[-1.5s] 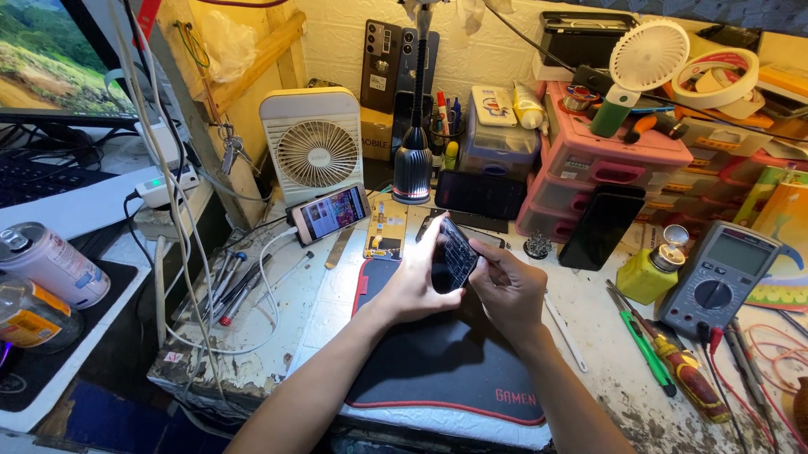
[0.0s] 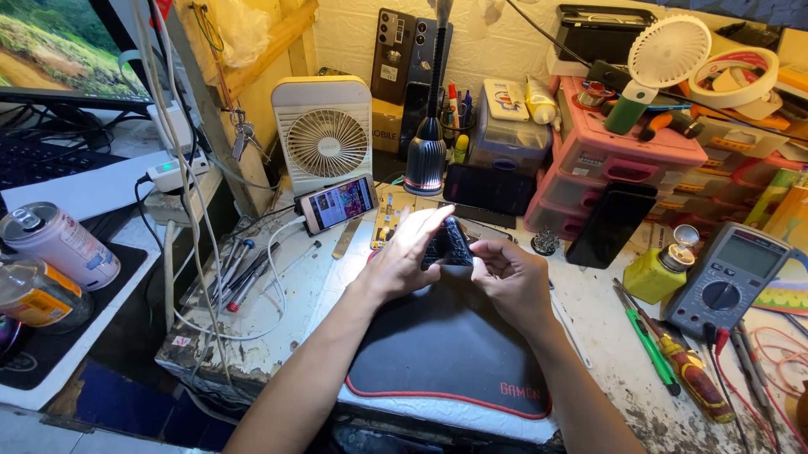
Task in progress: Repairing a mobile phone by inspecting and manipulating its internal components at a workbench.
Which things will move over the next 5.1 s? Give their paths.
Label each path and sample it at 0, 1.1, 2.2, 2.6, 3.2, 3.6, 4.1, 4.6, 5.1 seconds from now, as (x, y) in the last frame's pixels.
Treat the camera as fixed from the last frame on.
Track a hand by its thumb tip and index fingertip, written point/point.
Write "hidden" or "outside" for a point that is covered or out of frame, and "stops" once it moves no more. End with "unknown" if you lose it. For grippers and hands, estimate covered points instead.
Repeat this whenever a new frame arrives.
left hand: (429, 269)/(443, 211) (460, 279)/(462, 204) (463, 269)/(460, 230) stops
right hand: (476, 262)/(473, 247) (499, 242)/(484, 218) (451, 255)/(446, 235) (466, 255)/(468, 281) (466, 254)/(468, 281) (466, 254)/(464, 277) (468, 253)/(464, 275) (464, 254)/(459, 269) (467, 257)/(460, 256)

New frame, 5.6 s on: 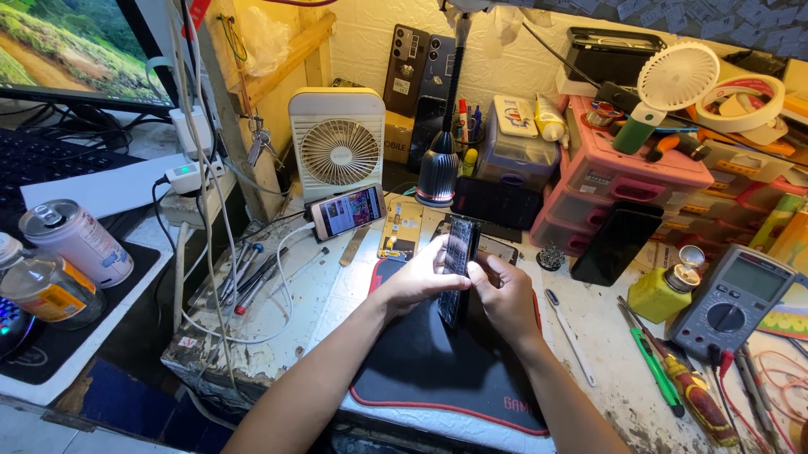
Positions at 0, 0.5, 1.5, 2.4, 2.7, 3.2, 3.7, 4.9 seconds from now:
black smartphone with cracked screen: (460, 269) (459, 269) (457, 261) (446, 252) (434, 244) (442, 249) (451, 254) (480, 267)
left hand: (473, 285)/(470, 244) (473, 285)/(469, 246) (473, 283)/(455, 222) (448, 239)/(442, 228) (420, 217)/(431, 230) (428, 220)/(436, 234) (445, 233)/(443, 239) (471, 296)/(480, 228)
right hand: (471, 267)/(463, 261) (470, 264)/(462, 259) (471, 266)/(460, 253) (480, 262)/(460, 271) (439, 286)/(463, 300) (448, 282)/(471, 304) (452, 279)/(472, 299) (516, 255)/(498, 260)

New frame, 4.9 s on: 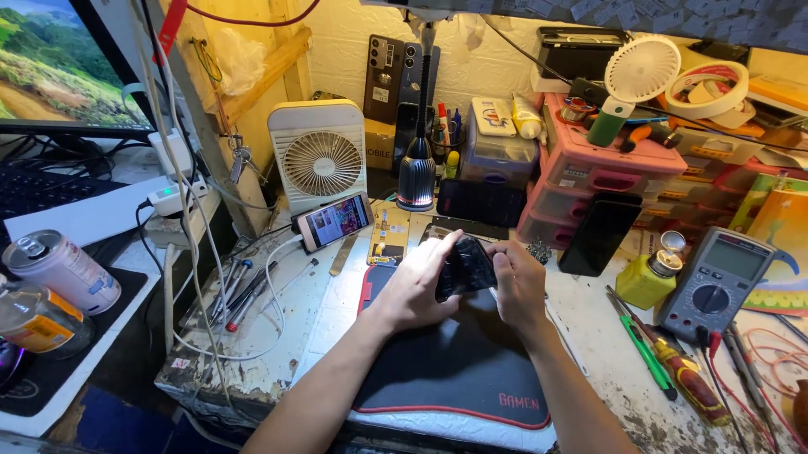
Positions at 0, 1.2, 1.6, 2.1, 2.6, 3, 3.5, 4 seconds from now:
black smartphone with cracked screen: (466, 266) (459, 260) (464, 267) (463, 260) (457, 262) (453, 264) (447, 264) (442, 260)
left hand: (459, 295)/(462, 228) (453, 286)/(451, 222) (457, 293)/(464, 233) (469, 296)/(448, 219) (467, 284)/(438, 218) (456, 273)/(436, 220) (455, 264)/(435, 218) (448, 254)/(428, 214)
right hand: (499, 252)/(484, 258) (487, 252)/(474, 267) (487, 248)/(474, 269) (491, 250)/(486, 284) (475, 257)/(479, 287) (472, 259)/(477, 289) (461, 262)/(475, 292) (449, 267)/(472, 297)

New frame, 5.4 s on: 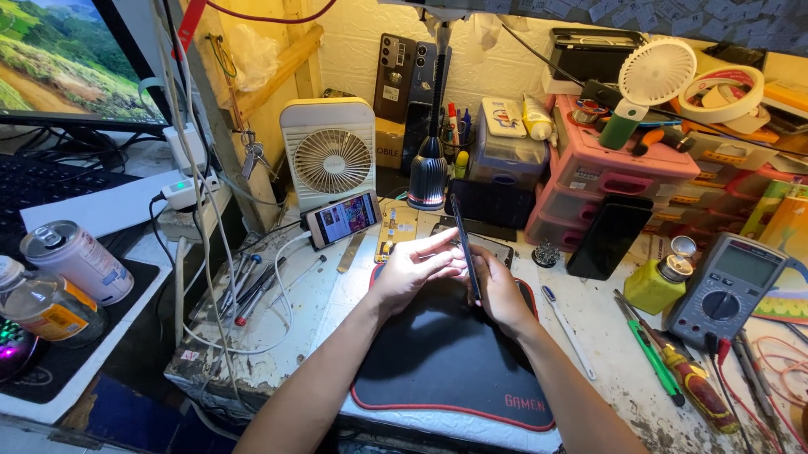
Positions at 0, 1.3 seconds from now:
black smartphone with cracked screen: (466, 250) (625, 232)
right hand: (477, 255)/(461, 248) (582, 239)/(649, 230)

